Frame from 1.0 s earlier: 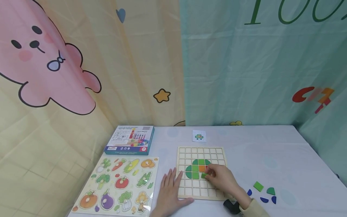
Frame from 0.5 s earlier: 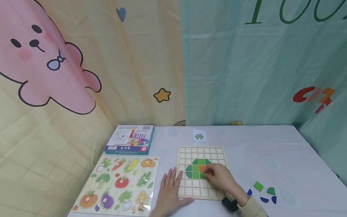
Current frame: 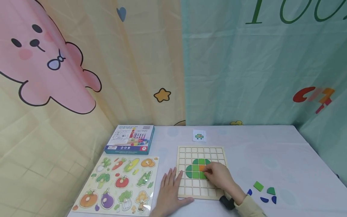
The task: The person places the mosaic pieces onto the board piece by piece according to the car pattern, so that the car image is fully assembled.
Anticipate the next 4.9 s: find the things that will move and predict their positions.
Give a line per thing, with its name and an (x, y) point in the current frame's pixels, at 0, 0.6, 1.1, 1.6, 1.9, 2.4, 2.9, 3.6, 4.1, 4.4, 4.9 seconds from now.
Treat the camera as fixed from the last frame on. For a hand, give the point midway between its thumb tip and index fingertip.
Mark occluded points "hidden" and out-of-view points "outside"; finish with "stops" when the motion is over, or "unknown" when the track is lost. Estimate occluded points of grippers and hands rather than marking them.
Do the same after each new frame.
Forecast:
light green square tile: (259, 186) (259, 186) (260, 184) (261, 183) (260, 184) (258, 183) (245, 178) (214, 176) (210, 176) stops
right hand: (202, 175) (205, 178) (239, 177) (256, 185) (256, 186) (254, 184) (241, 181) (213, 177) (210, 176) stops

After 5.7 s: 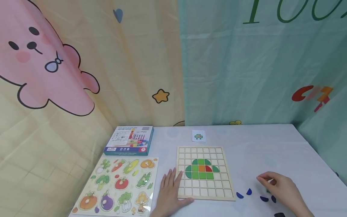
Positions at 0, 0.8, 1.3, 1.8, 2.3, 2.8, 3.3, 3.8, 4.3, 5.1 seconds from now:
dark green quarter-circle tile: (268, 190) (270, 188) (269, 188) (248, 176) (221, 175) (216, 176) stops
right hand: (258, 179) (268, 190) (268, 190) (245, 180) (222, 176) (218, 176) (219, 176) (224, 175) (248, 183) (246, 192)

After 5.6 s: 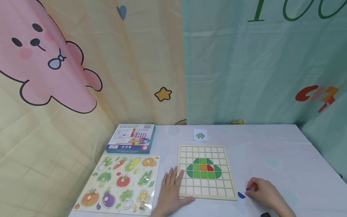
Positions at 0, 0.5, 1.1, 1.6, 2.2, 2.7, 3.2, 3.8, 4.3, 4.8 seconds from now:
blue semicircle tile: (248, 189) (241, 183) (204, 180) (195, 181) stops
blue semicircle tile: (241, 195) (241, 195) (241, 195) (241, 195) (241, 195) (241, 195) (240, 194) (242, 192) (227, 185) (201, 183)
right hand: (246, 193) (239, 187) (202, 183) (195, 183) (197, 183) (230, 179) (241, 197) (242, 195) (227, 187) (200, 185)

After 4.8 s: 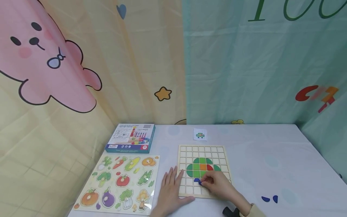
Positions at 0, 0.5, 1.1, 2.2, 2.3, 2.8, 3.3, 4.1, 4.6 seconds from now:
blue semicircle tile: (266, 199) (266, 199) (266, 199) (266, 199) (266, 199) (264, 197) (261, 196) (226, 183) (214, 181)
right hand: (200, 185) (195, 185) (198, 183) (266, 203) (265, 203) (264, 200) (260, 200) (223, 186) (213, 183)

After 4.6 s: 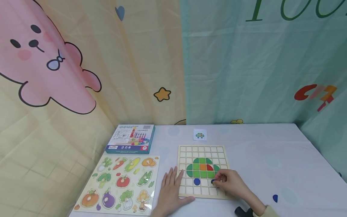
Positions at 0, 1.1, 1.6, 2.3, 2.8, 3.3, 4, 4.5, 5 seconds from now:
blue semicircle tile: (275, 198) (275, 198) (275, 199) (275, 200) (269, 193) (264, 189) (264, 191) (256, 190) (227, 185)
right hand: (213, 183) (213, 184) (248, 184) (272, 196) (264, 195) (261, 190) (264, 194) (256, 193) (227, 188)

